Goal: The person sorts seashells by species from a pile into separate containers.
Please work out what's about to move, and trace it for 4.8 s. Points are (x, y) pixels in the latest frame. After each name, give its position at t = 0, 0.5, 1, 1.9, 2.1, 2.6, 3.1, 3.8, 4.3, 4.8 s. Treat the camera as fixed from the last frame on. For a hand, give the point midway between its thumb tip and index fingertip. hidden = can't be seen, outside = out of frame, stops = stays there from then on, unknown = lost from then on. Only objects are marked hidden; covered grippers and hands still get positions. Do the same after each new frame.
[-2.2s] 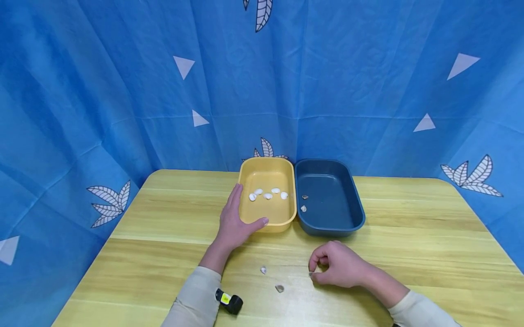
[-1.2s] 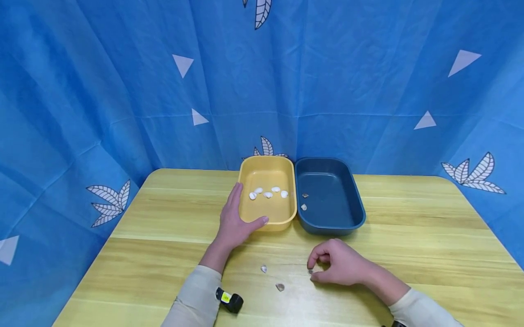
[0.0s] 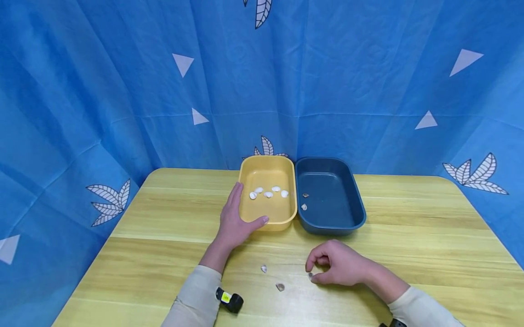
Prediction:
small gray-brown seashell: (310, 274) (310, 275) (313, 255) (318, 202) (320, 195) (321, 188) (320, 183) (310, 193) stops
right hand: (311, 275) (312, 274) (315, 255) (320, 204) (322, 197) (323, 188) (322, 184) (322, 182) (323, 188) (316, 209)

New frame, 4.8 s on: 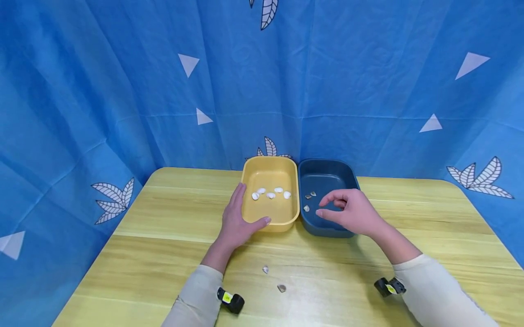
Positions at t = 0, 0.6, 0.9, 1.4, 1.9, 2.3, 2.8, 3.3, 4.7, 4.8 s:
brown seashell: (282, 288) (282, 288) (282, 288) (282, 288) (282, 288) (280, 283) (280, 285) (280, 286) (305, 238) (309, 230)
right hand: (320, 210) (309, 241) (303, 252) (295, 269) (287, 282) (284, 285) (283, 285) (284, 286) (307, 240) (311, 232)

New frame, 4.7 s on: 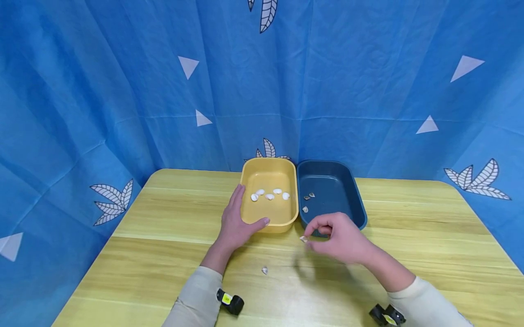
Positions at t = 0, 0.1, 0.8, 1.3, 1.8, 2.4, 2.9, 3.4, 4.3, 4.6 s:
brown seashell: (304, 239) (308, 231) (317, 197) (315, 192) (314, 193) (312, 207) stops
right hand: (306, 241) (310, 233) (318, 200) (317, 193) (316, 193) (317, 192) (309, 201) (299, 227) (270, 263) (265, 268)

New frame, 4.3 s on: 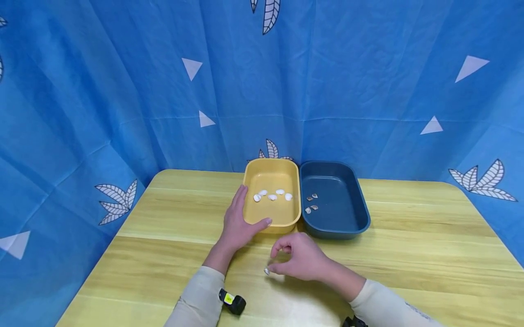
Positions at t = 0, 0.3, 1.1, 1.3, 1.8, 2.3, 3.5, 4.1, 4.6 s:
small pale gray seashell: (267, 271) (267, 271) (266, 269) (266, 269) (269, 269) (285, 248) (318, 189) (325, 185) (325, 185)
right hand: (272, 263) (267, 268) (267, 270) (267, 271) (272, 269) (286, 248) (319, 189) (326, 185) (326, 185)

